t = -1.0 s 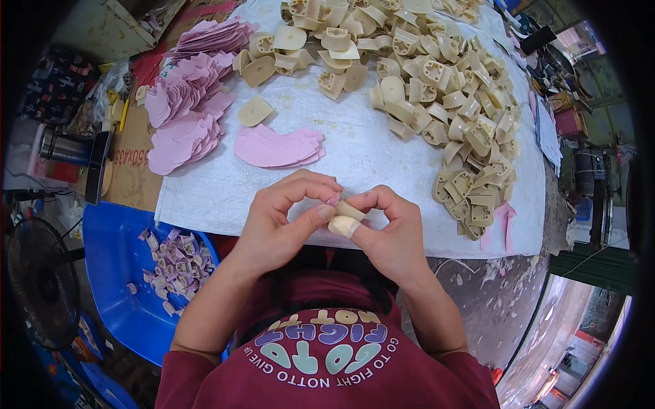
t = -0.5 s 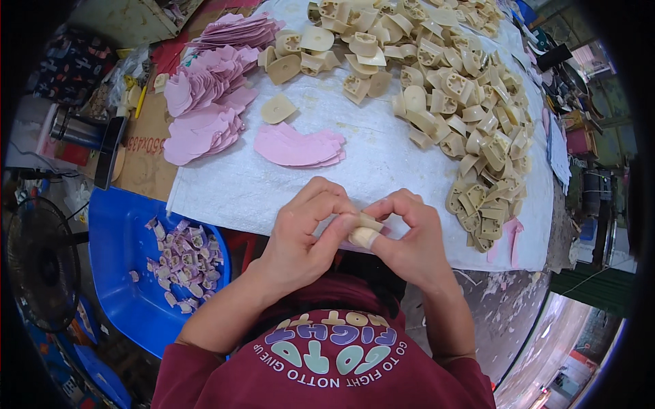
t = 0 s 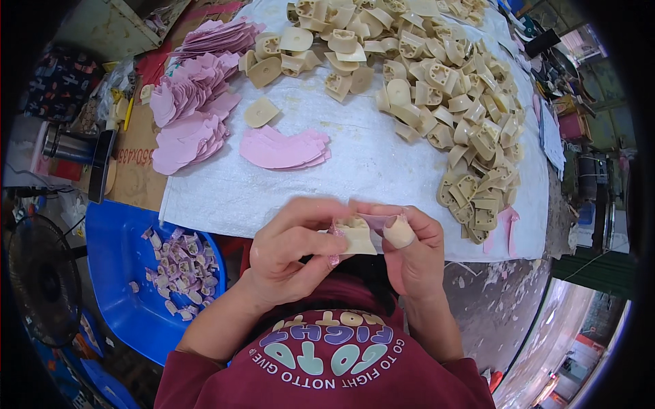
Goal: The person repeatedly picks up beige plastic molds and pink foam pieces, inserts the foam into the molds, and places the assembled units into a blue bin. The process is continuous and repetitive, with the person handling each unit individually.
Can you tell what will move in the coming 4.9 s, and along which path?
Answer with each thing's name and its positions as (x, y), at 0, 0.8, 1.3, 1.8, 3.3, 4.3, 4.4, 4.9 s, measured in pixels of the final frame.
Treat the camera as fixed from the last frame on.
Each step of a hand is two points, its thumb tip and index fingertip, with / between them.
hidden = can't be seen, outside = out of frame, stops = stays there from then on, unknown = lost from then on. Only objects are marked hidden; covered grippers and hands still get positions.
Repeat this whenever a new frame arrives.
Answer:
beige plastic heel mold: (354, 236) (349, 219) (349, 224) (343, 217) (338, 218) (358, 234) (352, 235) (354, 227)
pink foam piece with glittery side: (375, 223) (332, 223) (348, 216) (342, 229) (346, 216) (346, 243) (344, 237) (353, 235)
left hand: (342, 251)/(346, 245) (337, 237)/(345, 230) (336, 229)/(345, 221) (347, 219)/(339, 212) (329, 186)/(328, 153) (333, 244)/(372, 189) (328, 246)/(358, 200) (351, 244)/(347, 212)
right hand: (393, 232)/(371, 207) (377, 243)/(371, 208) (352, 245)/(363, 219) (359, 220)/(361, 211) (331, 229)/(329, 189) (370, 215)/(356, 209) (369, 221)/(358, 215) (381, 217)/(365, 204)

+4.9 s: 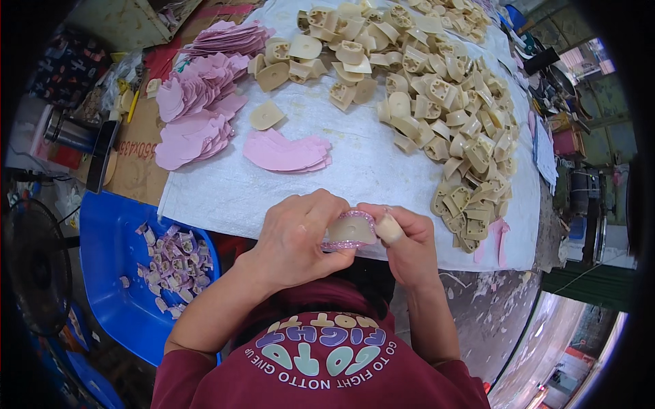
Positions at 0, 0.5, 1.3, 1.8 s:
beige plastic heel mold: (349, 230) (346, 216) (205, 226) hidden
pink foam piece with glittery side: (348, 237) (346, 218) (207, 227) hidden
curved pink foam piece: (287, 152) (287, 152) (287, 152) (272, 168)
left hand: (346, 247)/(344, 215) (354, 230)/(334, 203) (218, 236)/(200, 218) (264, 195)/(241, 146)
right hand: (376, 221)/(360, 208) (366, 205)/(355, 186) (300, 188)/(297, 169) (299, 176)/(293, 169)

